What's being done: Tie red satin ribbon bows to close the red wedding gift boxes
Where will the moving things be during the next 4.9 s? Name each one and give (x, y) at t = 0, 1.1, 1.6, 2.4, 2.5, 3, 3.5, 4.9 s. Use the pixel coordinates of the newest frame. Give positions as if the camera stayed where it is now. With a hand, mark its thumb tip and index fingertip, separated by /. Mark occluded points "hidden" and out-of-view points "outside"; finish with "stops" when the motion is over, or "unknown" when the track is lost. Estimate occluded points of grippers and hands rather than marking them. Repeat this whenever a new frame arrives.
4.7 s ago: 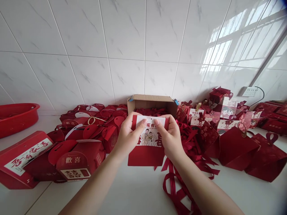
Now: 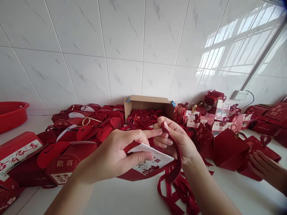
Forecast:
plain red gift box: (137, 164) (142, 158) (146, 147) (151, 149) (151, 148) (148, 142) (140, 145) (141, 148)
white wedding couple card: (150, 159) (150, 145) (154, 143) (158, 143) (158, 143) (151, 134) (146, 132) (136, 133)
red satin ribbon: (177, 155) (161, 140) (161, 148) (165, 149) (167, 147) (150, 151) (160, 134) (161, 150)
left hand: (151, 155)/(150, 154) (150, 134)/(147, 134) (154, 142)/(151, 140) (156, 146)/(153, 144) (155, 146)/(154, 144) (147, 136)/(145, 136) (142, 124)/(138, 128) (155, 145)/(159, 147)
right hand: (162, 125)/(163, 128) (168, 133)/(161, 140) (172, 138)/(163, 147) (175, 140)/(168, 148) (171, 142)/(169, 143) (153, 142)/(151, 140) (163, 122)/(162, 121) (164, 149)/(167, 145)

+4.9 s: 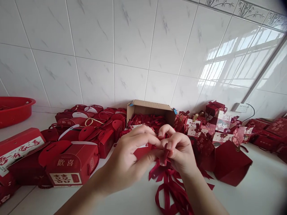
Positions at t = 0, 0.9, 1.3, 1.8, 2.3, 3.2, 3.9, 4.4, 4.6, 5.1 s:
plain red gift box: (143, 152) (145, 150) (141, 146) (141, 148) (140, 148) (141, 149) stops
red satin ribbon: (165, 155) (156, 149) (151, 145) (148, 143) (145, 143) (143, 143) (144, 145) (143, 145) (144, 145) (148, 146)
left hand: (160, 150)/(164, 153) (155, 139)/(155, 143) (137, 135)/(125, 114) (138, 136)/(137, 133) (139, 137)/(139, 137) (140, 137)/(143, 138) (140, 138)/(142, 139) (141, 138)/(142, 140) (141, 139)/(142, 141) (144, 144)/(142, 142)
right hand: (169, 155)/(172, 151) (158, 148)/(159, 148) (158, 133)/(159, 132) (147, 139)/(148, 138) (145, 138)/(145, 136) (144, 139)/(144, 138) (143, 138)/(143, 137) (144, 138)/(143, 137) (143, 138)/(143, 137) (146, 136)/(151, 136)

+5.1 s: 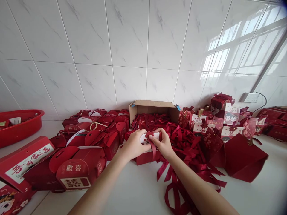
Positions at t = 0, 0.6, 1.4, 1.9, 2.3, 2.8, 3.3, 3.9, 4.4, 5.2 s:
plain red gift box: (147, 150) (160, 139) (164, 139) (159, 144) (149, 149) (153, 147) (156, 146) (158, 144) (158, 144) (166, 135)
white wedding couple card: (149, 139) (162, 131) (165, 131) (160, 137) (148, 148) (153, 148) (157, 145) (158, 144) (159, 143) (162, 136)
red satin ribbon: (153, 146) (161, 131) (150, 125) (147, 132) (131, 134) (137, 153) (141, 152) (143, 153) (146, 154) (152, 161)
left hand: (148, 144)/(146, 142) (154, 142)/(149, 141) (142, 125)/(140, 124) (135, 136)/(129, 141) (126, 121)/(119, 115) (142, 145)/(152, 143) (151, 146)/(156, 146) (152, 146)/(156, 150) (149, 148)/(156, 148) (150, 153)/(166, 145)
right hand: (150, 135)/(155, 135) (165, 122)/(172, 125) (167, 124)/(175, 126) (162, 128)/(171, 131) (149, 153)/(155, 151) (157, 157)/(164, 160) (158, 155)/(167, 155) (157, 154)/(165, 154) (158, 153)/(164, 154) (165, 151)/(172, 160)

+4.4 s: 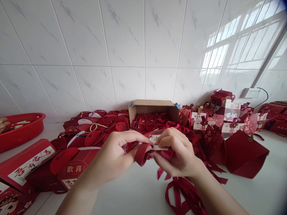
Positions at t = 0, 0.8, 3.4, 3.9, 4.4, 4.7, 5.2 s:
plain red gift box: (155, 143) (162, 134) hidden hidden hidden (265, 146) (265, 146)
white wedding couple card: (156, 142) (158, 136) hidden hidden hidden (262, 135) (262, 135)
red satin ribbon: (143, 153) (149, 160) hidden hidden hidden hidden hidden
cartoon bride and groom gift box: (12, 200) (12, 200) (12, 200) (88, 188) (125, 183) (145, 154) (142, 163)
left hand: (146, 147)/(153, 147) (146, 153)/(161, 145) unknown
right hand: (155, 152)/(160, 153) (161, 150)/(167, 159) unknown

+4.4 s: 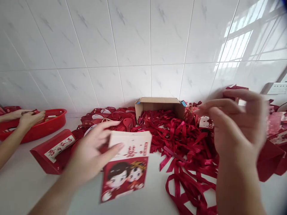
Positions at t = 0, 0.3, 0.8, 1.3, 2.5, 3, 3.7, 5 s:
cartoon bride and groom gift box: (126, 165) (147, 146) (144, 153) (141, 156) (142, 159) (142, 158) (142, 158) (142, 155)
small red and white tag: hidden hidden hidden hidden (176, 119) (170, 120) stops
red satin ribbon with gold tip: hidden hidden hidden hidden hidden hidden (170, 131) (160, 148)
left hand: (129, 143)/(125, 125) (142, 139)/(141, 132) (138, 144)/(138, 142) (138, 147)/(138, 146) (138, 149)/(139, 148) (137, 147)/(138, 145) (138, 147)/(140, 146) (155, 147)/(165, 143)
right hand: (203, 109)/(210, 96) (176, 115)/(175, 114) (149, 140)/(149, 143) (166, 116)/(164, 120) (186, 119)/(186, 113) (170, 135)/(167, 130) (170, 130)/(169, 126) (168, 157)/(157, 160)

